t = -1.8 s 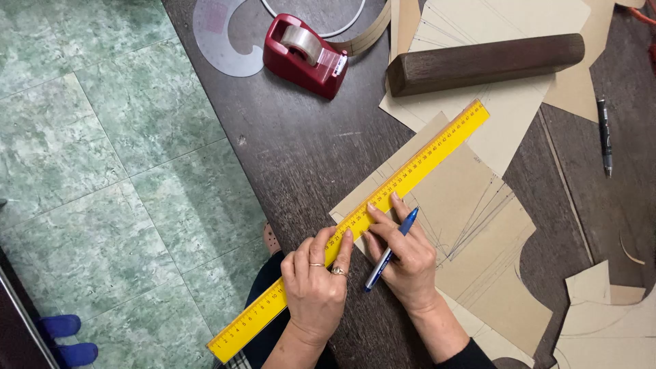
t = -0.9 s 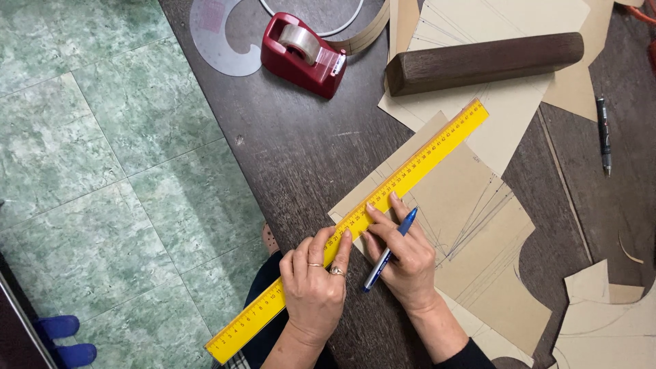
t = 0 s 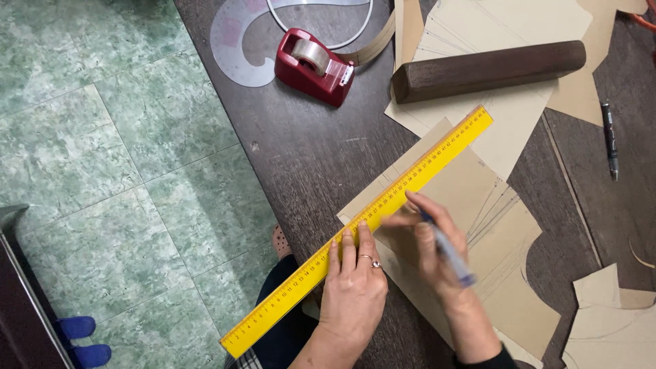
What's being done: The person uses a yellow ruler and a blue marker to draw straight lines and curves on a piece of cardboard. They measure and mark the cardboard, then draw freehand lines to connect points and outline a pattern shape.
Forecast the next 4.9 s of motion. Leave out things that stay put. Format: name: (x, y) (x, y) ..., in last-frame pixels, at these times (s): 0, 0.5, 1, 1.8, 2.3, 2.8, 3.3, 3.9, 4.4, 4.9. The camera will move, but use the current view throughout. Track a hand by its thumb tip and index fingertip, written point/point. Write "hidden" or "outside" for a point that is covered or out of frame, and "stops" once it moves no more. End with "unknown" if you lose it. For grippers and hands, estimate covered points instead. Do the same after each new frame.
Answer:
blue marker pen: (447, 247) (389, 203) (384, 205) (393, 196) (433, 203) (408, 311) (407, 313) (406, 308) (454, 355) (455, 359)
yellow ruler: (357, 232) (356, 230) (357, 228) (358, 229) (360, 230) (357, 230) (362, 225) (364, 218) (364, 220) (369, 225)
left hand: (373, 265)/(367, 231) (376, 266)/(366, 236) (374, 264)/(367, 239) (377, 265)/(367, 232) (375, 265)/(369, 238) (366, 264)/(369, 231) (357, 264)/(366, 232) (352, 263)/(371, 237) (352, 264)/(370, 238) (362, 260)/(374, 242)
right hand: (416, 226)/(411, 195) (361, 215)/(357, 215) (357, 215)/(354, 215) (363, 207)/(363, 208) (397, 203)/(393, 195) (396, 297)/(394, 276) (399, 297)/(398, 285) (399, 294)/(398, 282) (439, 335)/(445, 326) (448, 336)/(451, 332)

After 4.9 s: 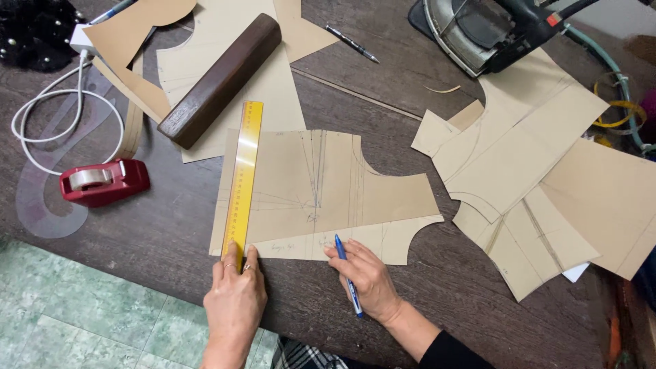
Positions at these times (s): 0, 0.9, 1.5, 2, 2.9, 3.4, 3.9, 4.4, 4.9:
blue marker pen: (348, 275) (414, 262) (418, 266) (418, 267) (417, 266) (417, 265) (424, 258) stops
yellow ruler: (235, 242) (234, 234) (236, 233) (234, 232) (236, 232) (237, 230) (236, 230) (236, 231) (235, 223)
left hand: (251, 268)/(251, 249) (254, 267)/(249, 249) (255, 265)/(250, 249) (256, 265)/(251, 251) (258, 263)/(251, 248) (256, 259)/(252, 246) (255, 257)/(251, 246) (256, 258)/(250, 246) (355, 268)/(362, 245)
right hand: (336, 263)/(330, 260) (397, 253)/(393, 242) (398, 256)/(399, 252) (397, 255)/(399, 251) (399, 255)/(402, 251) (400, 254)/(401, 250) (406, 249)/(411, 242) stops

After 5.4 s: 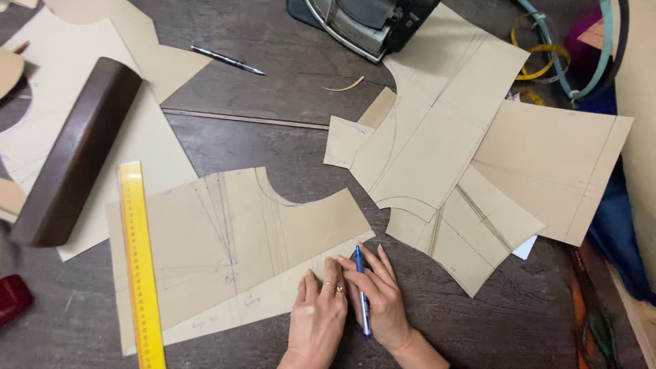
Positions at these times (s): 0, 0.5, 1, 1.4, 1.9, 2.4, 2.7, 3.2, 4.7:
blue marker pen: (363, 290) (411, 240) (411, 240) (412, 238) (414, 237) (412, 228) (404, 218) (397, 214) (394, 256)
left hand: (337, 291)/(337, 262) (344, 282)/(358, 246) (342, 280)/(361, 243) (339, 278)/(360, 243) (337, 278)/(361, 242) (336, 279)/(359, 242) (340, 282)/(360, 243) (340, 281)/(360, 243) (333, 287)/(348, 252)
right hand: (348, 278)/(343, 278) (393, 232)/(382, 223) (387, 232)/(383, 233) (391, 230)/(385, 229) (392, 228)/(388, 228) (391, 226)/(388, 226) (382, 218)/(383, 223) (377, 217)/(379, 222) (380, 247)/(370, 235)

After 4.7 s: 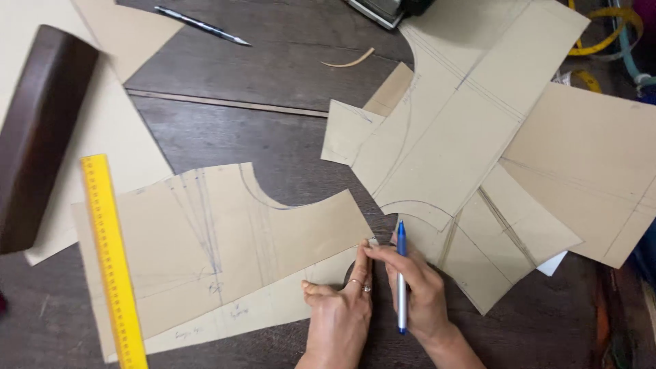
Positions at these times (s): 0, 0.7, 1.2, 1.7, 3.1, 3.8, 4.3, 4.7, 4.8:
blue marker pen: (402, 275) (375, 282) (372, 286) (372, 289) (243, 323) (138, 345) (140, 339) (144, 334) (155, 327)
left hand: (332, 294)/(350, 256) (335, 307)/(334, 278) (211, 365)/(192, 343) (224, 362)/(195, 334) outside/(240, 311) (269, 362)/(234, 323) (269, 363)/(241, 321) (273, 362)/(242, 318) (273, 361)/(244, 315)
right hand: (386, 262)/(375, 248) (343, 291)/(354, 268) (337, 297)/(351, 274) (338, 298)/(352, 275) (215, 330)/(209, 321) (121, 364)/(122, 356) (125, 360)/(123, 353) (128, 355)/(132, 348) (142, 351)/(147, 341)

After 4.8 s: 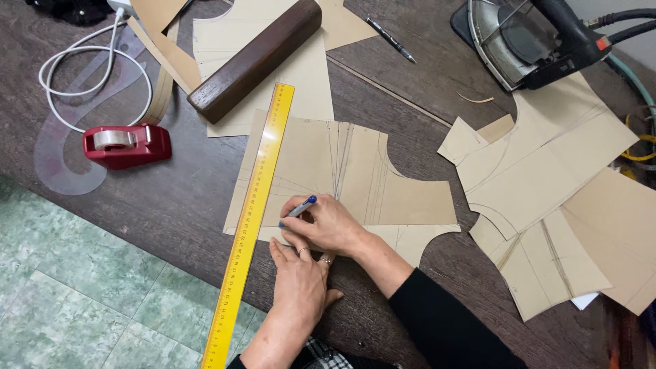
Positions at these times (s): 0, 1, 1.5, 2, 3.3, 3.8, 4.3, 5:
blue marker pen: (298, 210) (442, 215) (452, 249) (444, 250) (418, 214) (487, 214) (505, 212) (471, 254)
left hand: (342, 294)/(329, 249) (341, 296)/(338, 237) (335, 295)/(337, 238) (351, 281)/(334, 239) (393, 257)/(373, 241) (396, 254)/(430, 233) (396, 255)/(428, 234) (412, 254)/(429, 235)
right hand: (285, 222)/(284, 220) (423, 220)/(422, 222) (432, 248)/(433, 228) (417, 259)/(431, 236) (403, 218)/(399, 219) (470, 216)/(464, 221) (483, 210)/(476, 213) (461, 245)/(457, 232)

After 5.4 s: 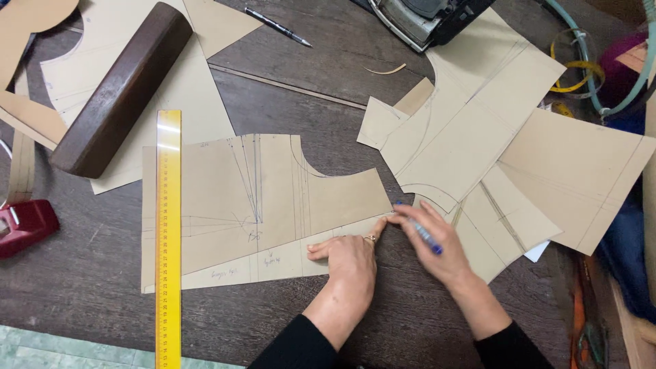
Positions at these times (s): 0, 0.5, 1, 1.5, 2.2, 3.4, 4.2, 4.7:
blue marker pen: (418, 229) (433, 201) (406, 210) (428, 211) (395, 236) (277, 246) (118, 265) (116, 270)
left hand: (359, 251)/(360, 236) (360, 250)/(376, 222) (357, 245)/(346, 245) (356, 250)/(374, 223) (273, 287)/(251, 260) (260, 298)/(226, 268) (251, 300)/(220, 271) (246, 302)/(220, 269)
right hand: (402, 223)/(392, 208) (413, 202)/(404, 191) (388, 213)/(383, 208) (407, 211)/(400, 205) (379, 232)/(375, 228) (260, 249)/(249, 236) (108, 285)/(117, 284) (106, 290)/(116, 290)

